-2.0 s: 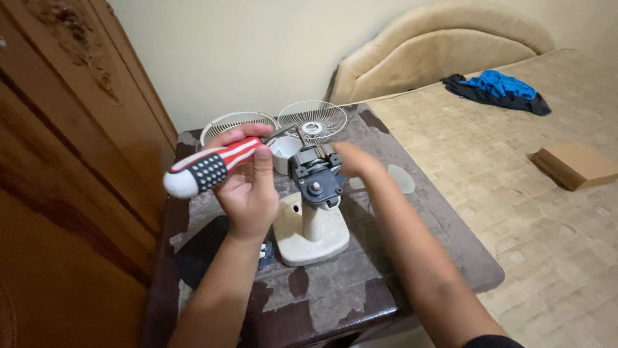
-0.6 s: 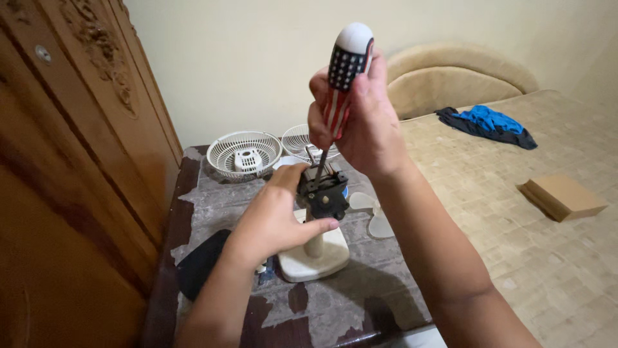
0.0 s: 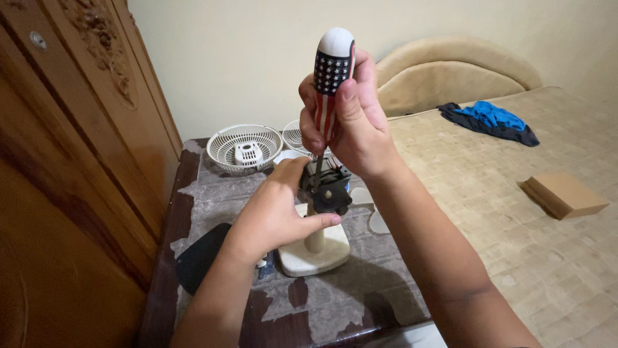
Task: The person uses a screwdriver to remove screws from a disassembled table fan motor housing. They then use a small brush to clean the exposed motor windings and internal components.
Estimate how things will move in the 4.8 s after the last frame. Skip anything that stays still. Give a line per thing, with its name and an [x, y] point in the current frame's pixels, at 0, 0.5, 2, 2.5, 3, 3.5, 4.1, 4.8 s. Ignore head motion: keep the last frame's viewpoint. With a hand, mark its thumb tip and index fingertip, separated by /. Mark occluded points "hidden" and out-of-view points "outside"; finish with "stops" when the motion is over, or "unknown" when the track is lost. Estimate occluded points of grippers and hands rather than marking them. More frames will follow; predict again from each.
American flag pattern screwdriver: [325, 106] [327, 108] [329, 108] [325, 107] [322, 109] [326, 108] [328, 112] [341, 113]
left hand: [338, 223]/[311, 162] [340, 223]/[308, 158] [339, 224]/[307, 158] [338, 222]/[305, 154] [340, 224]/[312, 160] [341, 224]/[310, 162] [322, 178]/[327, 164] [331, 200]/[329, 179]
right hand: [352, 85]/[339, 61] [352, 85]/[339, 63] [337, 92]/[345, 64] [314, 113]/[342, 83] [320, 113]/[321, 78] [338, 98]/[318, 73] [360, 74]/[313, 63] [345, 69]/[351, 33]

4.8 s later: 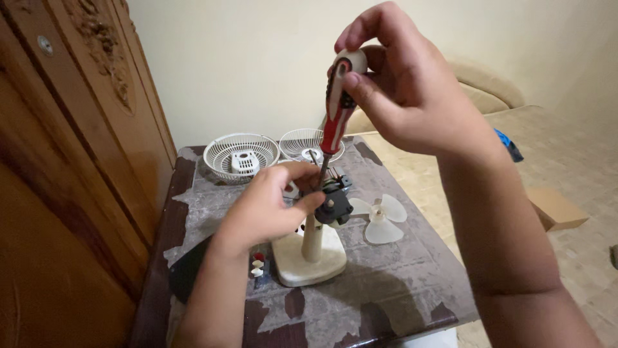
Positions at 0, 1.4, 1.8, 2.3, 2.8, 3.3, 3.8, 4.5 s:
left hand: [324, 202]/[323, 182] [340, 220]/[316, 179] [339, 216]/[315, 175] [337, 211]/[318, 174] [336, 211]/[314, 177] [338, 210]/[313, 179] [341, 231]/[336, 183] [335, 226]/[340, 190]
right hand: [341, 78]/[348, 45] [340, 80]/[345, 48] [352, 78]/[353, 41] [332, 88]/[343, 45] [335, 92]/[344, 44] [340, 90]/[334, 37] [326, 92]/[361, 43] [334, 91]/[351, 40]

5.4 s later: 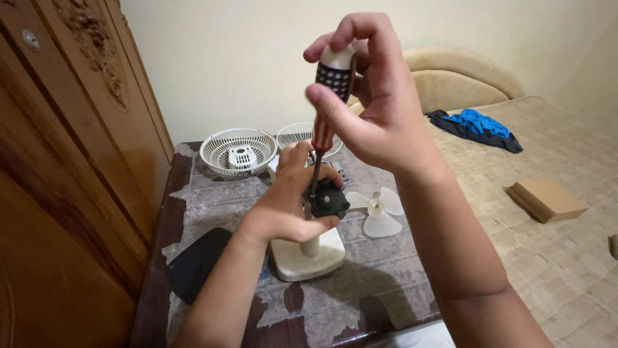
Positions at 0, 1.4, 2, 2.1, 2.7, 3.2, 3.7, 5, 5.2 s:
American flag pattern screwdriver: [324, 122] [306, 115] [305, 114] [308, 119] [300, 103] [314, 125] [314, 127] [302, 110] [311, 130]
left hand: [329, 225]/[334, 187] [312, 91]/[299, 46] [301, 72]/[321, 34] [302, 79]/[322, 42] [336, 86]/[326, 45] [317, 82]/[328, 32] [330, 81]/[337, 58] [351, 89]/[329, 63] [324, 87]/[322, 67]
right hand: [316, 91]/[339, 43] [327, 103]/[341, 36] [315, 215]/[313, 184] [316, 216]/[315, 194] [313, 218]/[318, 190] [316, 218]/[322, 192] [312, 217]/[318, 187] stops

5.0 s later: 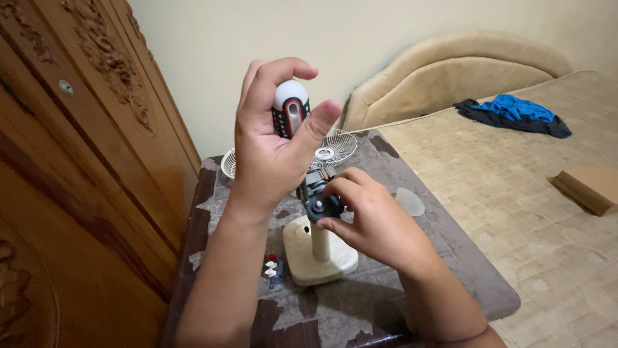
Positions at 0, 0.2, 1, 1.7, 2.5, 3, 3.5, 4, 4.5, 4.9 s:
American flag pattern screwdriver: [293, 128] [302, 146] [283, 131] [285, 126] [288, 129] [289, 129] [291, 128] [298, 117] [301, 136] [287, 126]
left hand: [336, 104]/[314, 82] [310, 105]/[308, 86] [323, 101]/[299, 75] [314, 103]/[291, 80] [321, 108]/[304, 69] [333, 112]/[307, 64] [328, 108]/[298, 76] [304, 103]/[295, 49] [303, 103]/[310, 72] [320, 103]/[308, 71]
right hand: [318, 225]/[325, 197] [319, 226]/[327, 198] [325, 225]/[322, 199] [333, 220]/[329, 201] [339, 214]/[327, 206] [335, 219]/[328, 207] [343, 221]/[331, 212] [346, 217]/[334, 209] [343, 218]/[330, 207] [342, 221]/[322, 206]

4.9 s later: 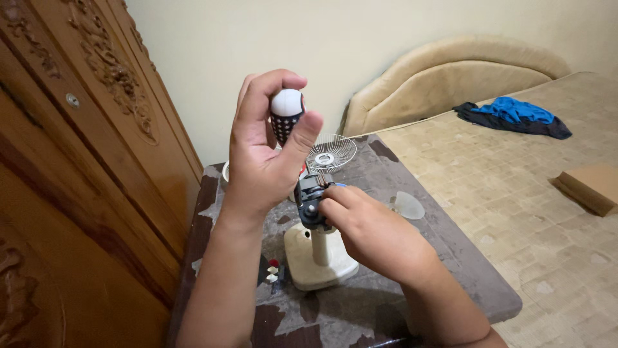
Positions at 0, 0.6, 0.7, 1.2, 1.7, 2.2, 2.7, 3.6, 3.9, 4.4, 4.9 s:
American flag pattern screwdriver: [285, 133] [281, 134] [278, 133] [279, 135] [288, 137] [286, 138] [297, 124] [303, 124] [319, 130] [318, 132] [313, 134]
left hand: [317, 111]/[304, 81] [306, 116]/[276, 88] [308, 113]/[280, 83] [310, 113]/[288, 90] [323, 118]/[295, 89] [324, 120]/[293, 98] [302, 125]/[294, 85] [295, 125]/[280, 86] [328, 216]/[294, 173] [356, 222]/[307, 206] [350, 219]/[310, 212]
right hand: [342, 225]/[322, 211] [326, 226]/[323, 208] [328, 224]/[323, 209] [328, 227]/[329, 217] [329, 225]/[325, 210] [320, 236]/[327, 214] [316, 232]/[323, 214] [303, 162]/[316, 104] [315, 149]/[319, 99] [329, 129]/[325, 100] [321, 117]/[324, 80]

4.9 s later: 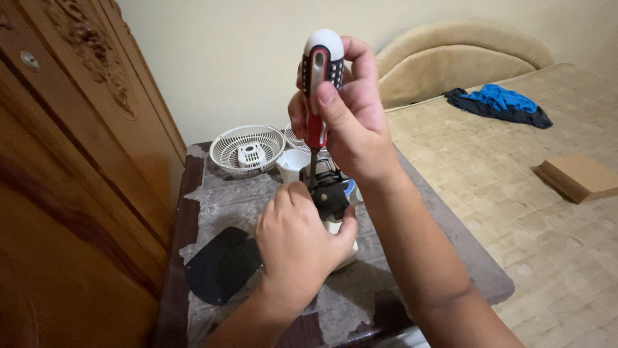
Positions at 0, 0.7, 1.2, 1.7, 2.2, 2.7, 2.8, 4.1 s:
right hand: [327, 91]/[330, 46] [319, 84]/[317, 32] [333, 80]/[319, 50] [343, 63]/[310, 45] [322, 68]/[296, 44] [325, 74]/[297, 53] [329, 71]/[298, 50] [305, 90]/[307, 44]

